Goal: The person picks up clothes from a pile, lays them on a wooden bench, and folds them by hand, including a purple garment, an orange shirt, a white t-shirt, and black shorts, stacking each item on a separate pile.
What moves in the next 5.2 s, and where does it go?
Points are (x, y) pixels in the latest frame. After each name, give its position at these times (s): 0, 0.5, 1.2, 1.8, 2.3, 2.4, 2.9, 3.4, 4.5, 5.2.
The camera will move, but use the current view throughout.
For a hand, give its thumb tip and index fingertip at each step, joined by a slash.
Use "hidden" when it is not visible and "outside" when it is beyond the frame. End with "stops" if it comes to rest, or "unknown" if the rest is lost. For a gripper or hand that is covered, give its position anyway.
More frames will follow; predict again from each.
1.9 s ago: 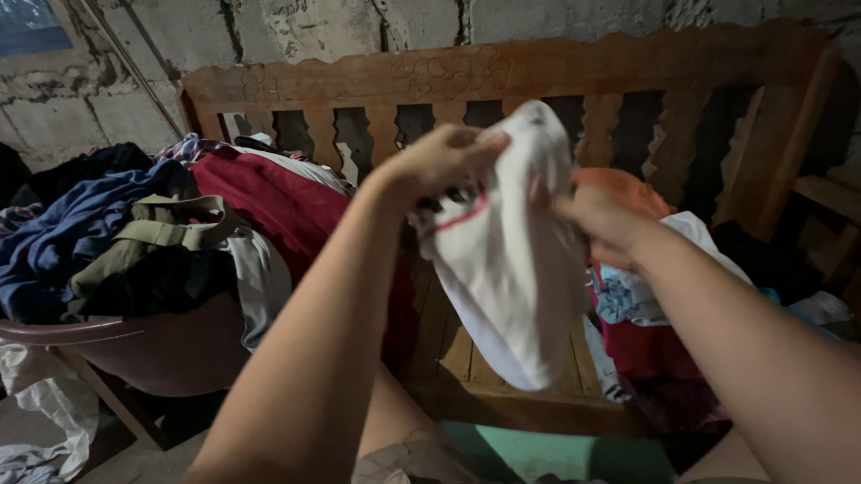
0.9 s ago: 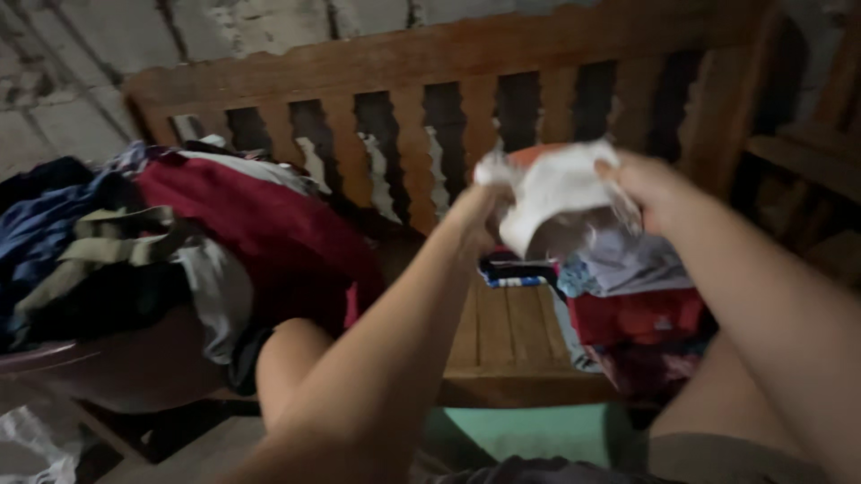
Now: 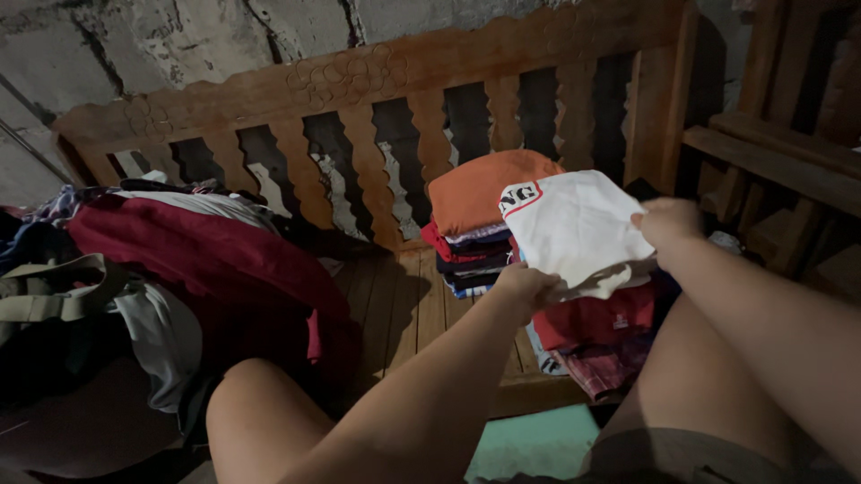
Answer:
white t-shirt with red and black logo: (576, 229) (580, 207) (608, 193) (574, 211) (526, 273) stops
light grey garment with dark band: (159, 336) (159, 336) (159, 336) (159, 336) (159, 336) (159, 336) (159, 336) (157, 347) (222, 275) (88, 260)
black shorts: (61, 356) (61, 356) (61, 356) (61, 356) (61, 356) (61, 356) (61, 356) (61, 356) (61, 356) (66, 377)
left hand: (560, 284)/(558, 279) (569, 255)/(529, 228) (593, 222)/(589, 203) (568, 251)/(534, 236) (485, 243)/(483, 247) (436, 246)/(433, 256) (186, 353)/(146, 378) (150, 356)/(165, 364) (237, 284)/(225, 297) (79, 360)/(37, 374)
right hand: (635, 218)/(637, 210) (557, 225)/(566, 196) (581, 252)/(609, 215) (585, 246)/(600, 217) (488, 244)/(485, 240) (440, 249)/(437, 248) (223, 332)/(220, 331) (192, 314)/(211, 335) (350, 304)/(350, 323) (93, 268)/(90, 266)

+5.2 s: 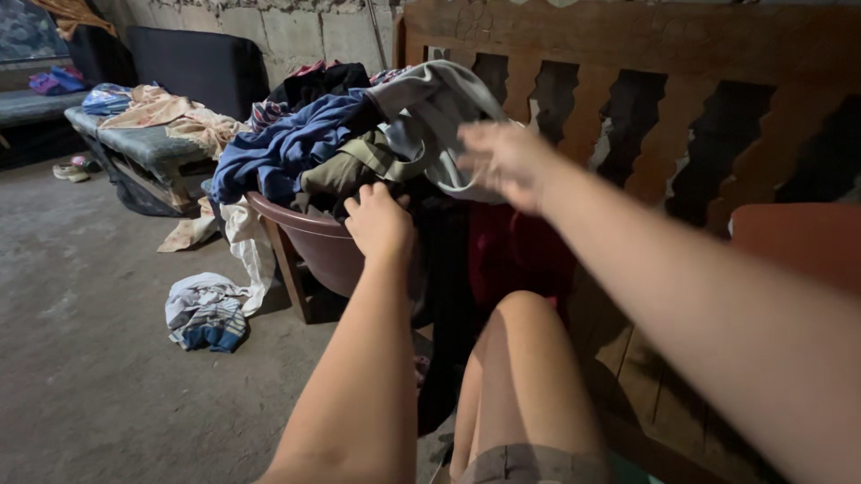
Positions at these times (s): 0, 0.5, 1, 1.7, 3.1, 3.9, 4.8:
black shorts: (397, 204) (435, 224) (546, 262) (674, 349) (794, 364) (744, 335) (722, 365)
left hand: (405, 198)/(380, 192) (478, 224)/(500, 248) (495, 233)/(506, 222) (679, 294)/(696, 289) (758, 352)/(736, 286) (696, 312)/(652, 278) (656, 295)/(638, 230)
right hand: (470, 135)/(460, 132) (488, 196)/(478, 240) (682, 255)/(653, 254) (713, 295)/(708, 306) (860, 267)/(798, 246) (852, 268)/(794, 259) (793, 281)/(774, 285)

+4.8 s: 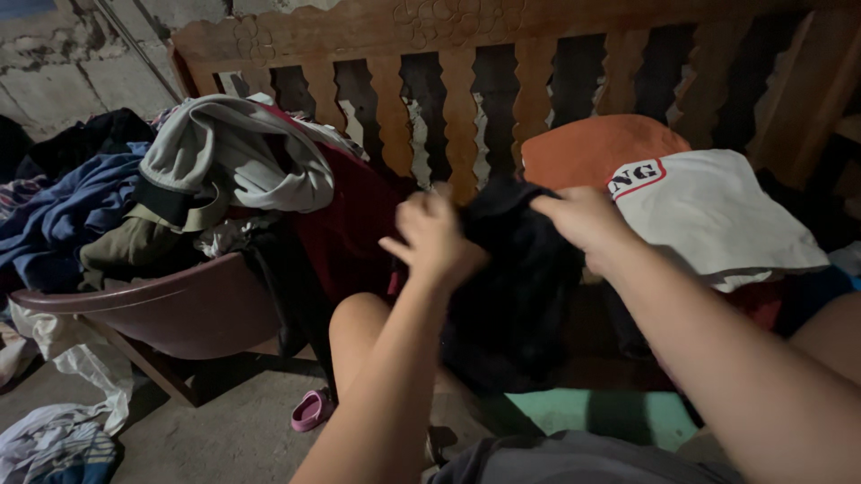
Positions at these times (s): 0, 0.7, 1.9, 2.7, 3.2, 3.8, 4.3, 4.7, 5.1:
black shorts: (511, 282) (523, 292) (504, 294) (495, 296) (535, 298) (552, 256) (519, 237) (548, 260) (491, 264)
left hand: (460, 245)/(428, 195) (499, 195)/(504, 204) (443, 229)/(435, 212) (453, 157)/(473, 156) (489, 221)/(457, 224) (544, 230)/(571, 261) (396, 175)/(417, 165) (503, 212)/(479, 204) (355, 106)/(353, 106)
right hand: (534, 197)/(529, 205) (502, 271)/(527, 269) (551, 207)/(534, 214) (527, 278)/(542, 248) (574, 218)/(555, 220) (597, 115)/(539, 148) (644, 111)/(605, 111) (626, 94)/(563, 96) (501, 236)/(520, 237)

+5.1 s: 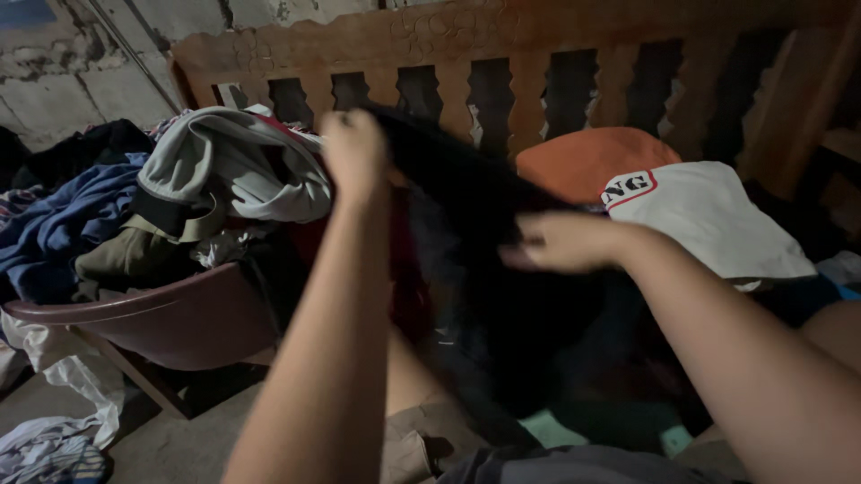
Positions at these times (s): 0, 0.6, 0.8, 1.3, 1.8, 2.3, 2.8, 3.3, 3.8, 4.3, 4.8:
black shorts: (491, 269) (464, 285) (449, 293) (420, 285) (439, 338) (417, 350) (411, 350) (412, 355) (418, 354) (443, 353) (438, 360)
left hand: (358, 115)/(356, 115) (303, 183)/(303, 181) (307, 184)/(315, 189) (255, 128)/(258, 140) (411, 315)/(401, 289) (367, 334)/(380, 314) (392, 337)/(374, 322) (384, 340)/(388, 331) (409, 333)/(387, 332) (424, 334)/(407, 322) (422, 282)/(446, 259)
right hand: (501, 242)/(520, 243) (548, 276)/(546, 279) (536, 262)/(536, 261) (511, 256)/(484, 251) (478, 290)/(480, 271) (394, 300)/(386, 293) (396, 324)/(416, 311) (396, 334)/(408, 318) (408, 310)/(413, 304) (464, 279)/(470, 274) (419, 283)/(425, 282)

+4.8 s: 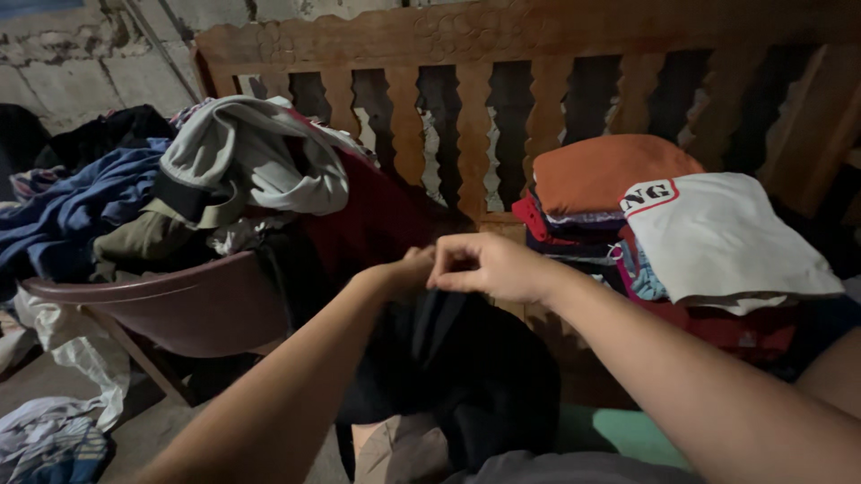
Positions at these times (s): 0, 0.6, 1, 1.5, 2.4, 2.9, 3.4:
black shorts: (451, 363) (438, 363) (414, 271) (450, 204) (509, 260) (516, 246) (504, 241)
left hand: (436, 282)/(461, 261) (398, 279)/(385, 263) (361, 104)/(341, 108) (273, 55)/(260, 73) (392, 221)/(395, 197) (383, 161)/(375, 138) (386, 130)/(381, 121)
right hand: (439, 284)/(445, 283) (462, 282)/(469, 297) (514, 296)/(525, 290) (570, 173)/(595, 131) (634, 187)/(627, 166) (673, 169)/(654, 147) (669, 187)/(669, 168)

